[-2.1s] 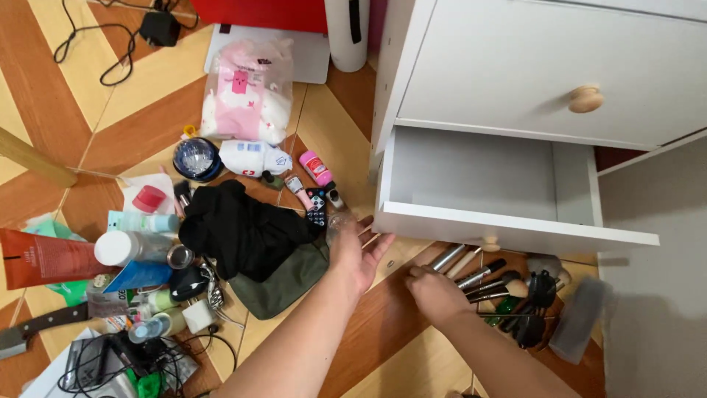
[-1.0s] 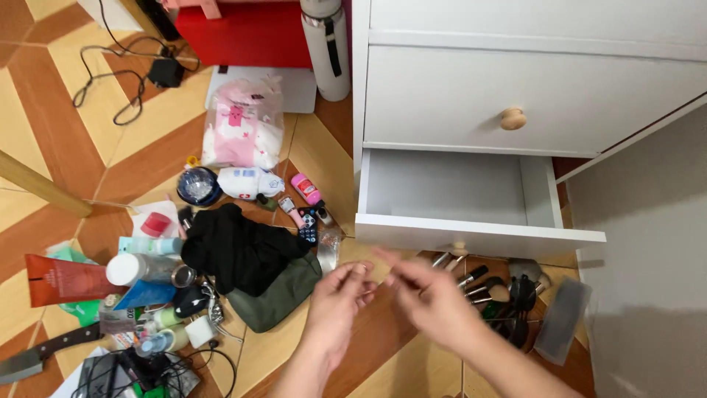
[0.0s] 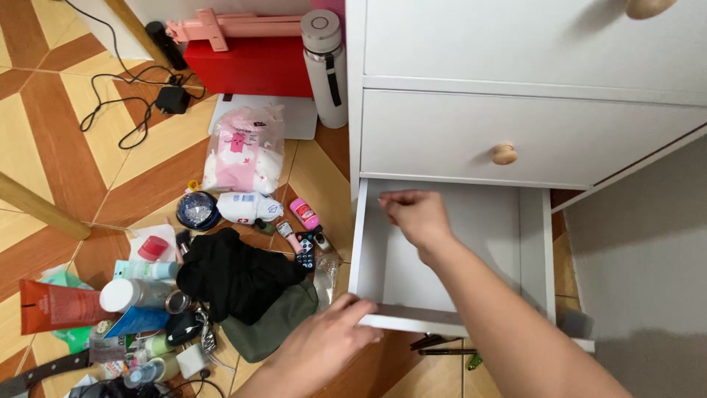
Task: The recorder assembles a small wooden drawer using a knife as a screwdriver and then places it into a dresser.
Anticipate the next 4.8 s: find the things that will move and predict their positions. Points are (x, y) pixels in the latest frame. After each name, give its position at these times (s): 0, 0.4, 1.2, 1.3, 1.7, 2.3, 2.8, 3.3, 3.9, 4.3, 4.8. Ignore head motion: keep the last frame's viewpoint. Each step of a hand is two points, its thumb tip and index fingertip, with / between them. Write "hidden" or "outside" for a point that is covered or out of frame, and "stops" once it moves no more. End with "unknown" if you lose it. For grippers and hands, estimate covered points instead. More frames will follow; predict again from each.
white wooden drawer: (455, 261) (460, 245) (461, 237) (464, 235) (456, 233) (452, 236) (448, 230) (428, 221) (431, 225) (427, 226) (421, 230)
left hand: (365, 346)/(372, 334) (373, 316)/(382, 307) (337, 253)/(345, 243) (331, 236)/(343, 232) (327, 222)/(333, 219) (333, 214)/(336, 211) (384, 212)/(380, 213) (530, 190)/(523, 188) (544, 186)/(521, 180) (540, 186)/(524, 177) (537, 197)/(527, 193)
right hand: (381, 206)/(381, 205) (373, 194)/(373, 192) (358, 185)/(358, 182) (357, 185)/(357, 181) (354, 186)/(361, 181) (387, 214)/(396, 196) (551, 226)/(549, 235) (548, 203)/(524, 236) (548, 201)/(520, 242) (546, 202)/(521, 241) (532, 218)/(515, 240)

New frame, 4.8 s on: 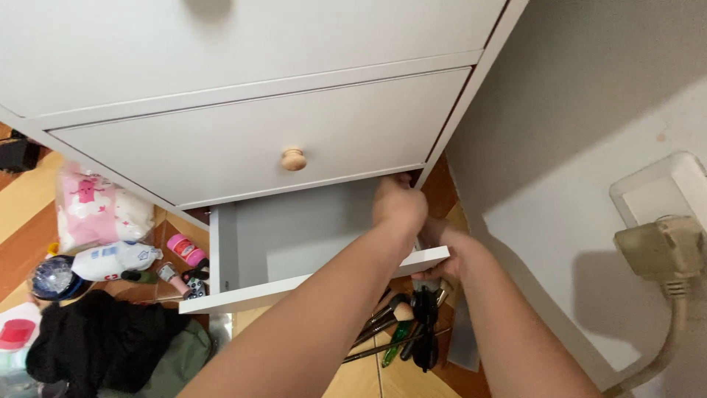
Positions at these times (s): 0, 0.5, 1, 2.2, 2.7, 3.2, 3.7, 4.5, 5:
white wooden drawer: (309, 245) (325, 243) (315, 252) (308, 248) (306, 226) (298, 225) (267, 254) stops
left hand: (406, 189)/(402, 185) (257, 251)/(261, 253) (220, 227)/(206, 227) (244, 299)/(165, 227) (233, 243)/(203, 228) (219, 230)/(207, 230) (195, 190)/(69, 135) unknown
right hand: (410, 210)/(404, 233) (407, 189)/(423, 194) (405, 200)/(421, 207) (395, 275)/(441, 201) (389, 222)/(428, 200) (386, 207)/(423, 206) (349, 161)/(382, 163) unknown

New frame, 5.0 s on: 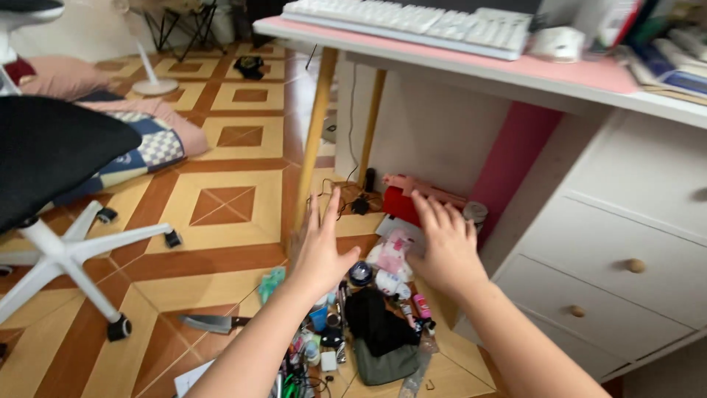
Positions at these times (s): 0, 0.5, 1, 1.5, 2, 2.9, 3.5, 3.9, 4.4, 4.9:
green ribbon: (291, 387) (291, 387) (291, 387) (291, 387) (291, 387) (332, 316) (370, 270) (379, 270) (388, 264) (386, 298)
black earphone cable: (313, 385) (313, 385) (313, 385) (313, 385) (313, 385) (336, 354) (395, 306) (383, 296) (322, 360) (328, 367)
left hand: (358, 251)/(335, 186) (324, 272)/(314, 243) (304, 297)/(302, 271) (280, 310)/(276, 278) (266, 322)/(258, 289) (266, 321)/(261, 292) (362, 305)/(349, 305) (355, 283)/(350, 283) (334, 263)/(334, 273) (348, 304)/(337, 276)
right hand: (409, 254)/(418, 186) (348, 307)/(347, 289) (347, 314)/(344, 301) outside/(255, 388) outside (365, 317)/(370, 327) (413, 278)/(415, 277) (419, 274)/(426, 272) (441, 273)/(450, 292) (418, 294)/(414, 287)

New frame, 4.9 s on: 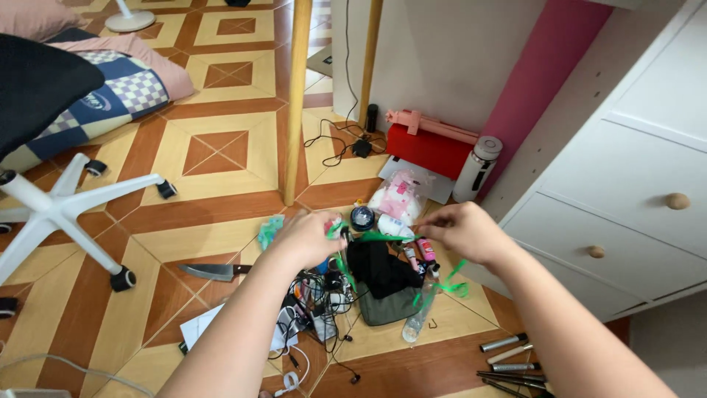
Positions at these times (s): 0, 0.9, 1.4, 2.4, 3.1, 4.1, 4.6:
green ribbon: (387, 237) (416, 196) (446, 228) (424, 188) (431, 224) (428, 260) (419, 234)
black earphone cable: (326, 304) (319, 317) (345, 347) stops
left hand: (347, 242)/(336, 214) (343, 188)/(346, 199) (319, 200)/(319, 200) (291, 189)/(296, 198) (422, 210)/(429, 209) (400, 222)/(403, 224) (327, 222)/(324, 223)
right hand: (423, 232)/(418, 225) (479, 214)/(482, 195) (540, 229)/(544, 238) (538, 187)/(535, 202) (426, 203)/(420, 199) (425, 233)/(425, 237) (481, 204)/(477, 215)

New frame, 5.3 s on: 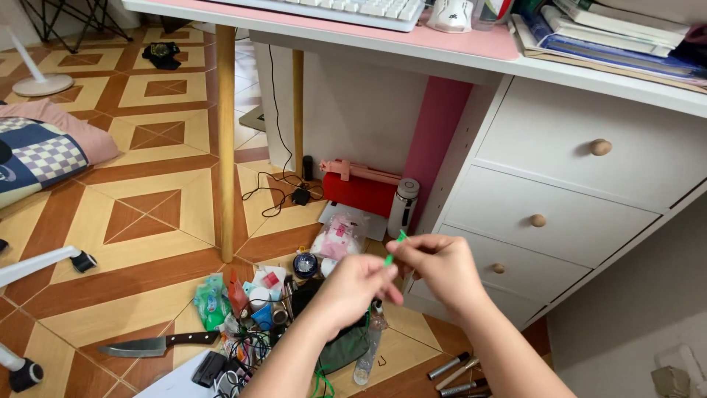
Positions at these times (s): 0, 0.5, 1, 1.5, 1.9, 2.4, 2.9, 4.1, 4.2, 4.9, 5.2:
green ribbon: (393, 252) (376, 279) (334, 280) (348, 281) (347, 272) (319, 291) (331, 292) (357, 289) (358, 289) (360, 297) (360, 297)
left hand: (395, 268)/(397, 286) (384, 275)/(380, 271) (332, 256)/(344, 267) (340, 304)/(345, 312) (334, 299)/(340, 300) (306, 261)/(317, 262) (316, 262)/(333, 261) (327, 289)/(333, 276) (322, 282)/(332, 271) (329, 272)/(332, 270) (327, 267)/(333, 269)
right hand: (394, 247)/(393, 252) (386, 254)/(379, 253) (329, 311)/(326, 310) (347, 250)/(354, 280) (351, 236)/(355, 280) (329, 304)/(330, 301) (320, 285)/(312, 296) (359, 249)/(348, 261) (359, 248)/(347, 258) (350, 254)/(334, 262) (350, 255)/(333, 262)

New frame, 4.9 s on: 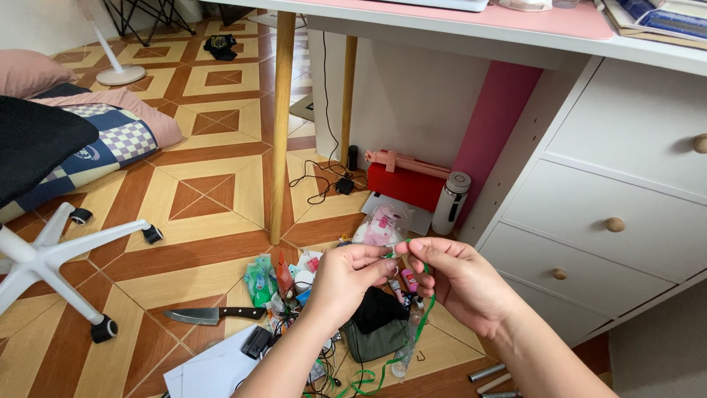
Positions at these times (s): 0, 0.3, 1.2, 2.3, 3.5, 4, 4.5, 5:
green ribbon: (424, 287) (425, 288) (408, 279) (368, 285) (367, 293) (395, 302) (384, 280) (315, 276)
left hand: (391, 260)/(392, 258) (389, 255)/(394, 257) (391, 262)/(399, 274) (371, 243)/(381, 239) (364, 240)/(374, 236) (387, 261)/(392, 260) (364, 244)/(372, 256) (238, 201)/(236, 197)
right hand: (418, 243)/(399, 250) (418, 243)/(399, 250) (404, 268)/(398, 267) (407, 329)/(406, 271) (404, 336)/(391, 291) (387, 279)/(383, 281) (372, 278)/(391, 283) (414, 371)/(418, 369)

